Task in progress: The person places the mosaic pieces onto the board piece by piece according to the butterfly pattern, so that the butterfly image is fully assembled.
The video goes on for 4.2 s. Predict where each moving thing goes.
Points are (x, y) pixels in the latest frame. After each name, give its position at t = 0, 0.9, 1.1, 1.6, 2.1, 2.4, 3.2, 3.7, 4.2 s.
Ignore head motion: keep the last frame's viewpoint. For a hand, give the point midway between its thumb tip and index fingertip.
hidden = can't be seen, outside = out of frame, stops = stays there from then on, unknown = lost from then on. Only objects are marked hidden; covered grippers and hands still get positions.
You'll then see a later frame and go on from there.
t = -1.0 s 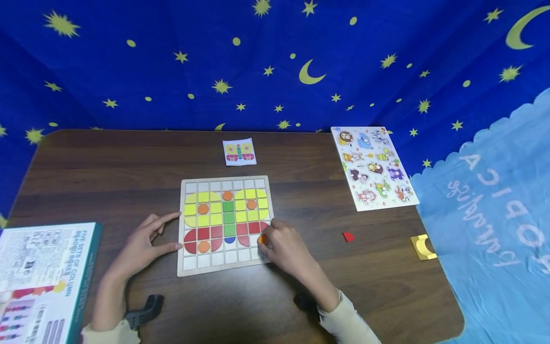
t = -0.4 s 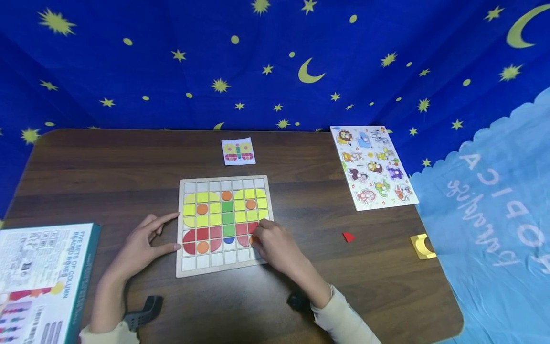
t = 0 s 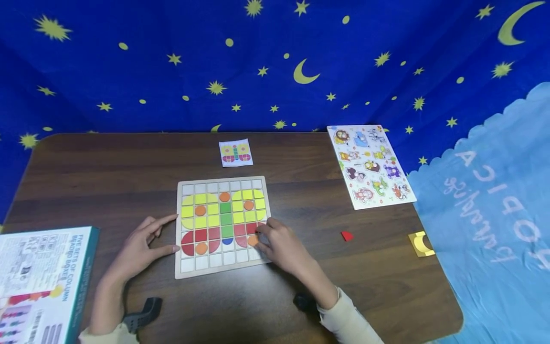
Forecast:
red mosaic piece: (346, 236) (346, 234) (347, 234) (340, 240) (337, 241) (337, 242) (329, 242) (287, 241) hidden
right hand: (256, 240) (346, 235) (346, 237) (345, 240) (338, 241) (335, 244) (324, 245) (281, 243) unknown

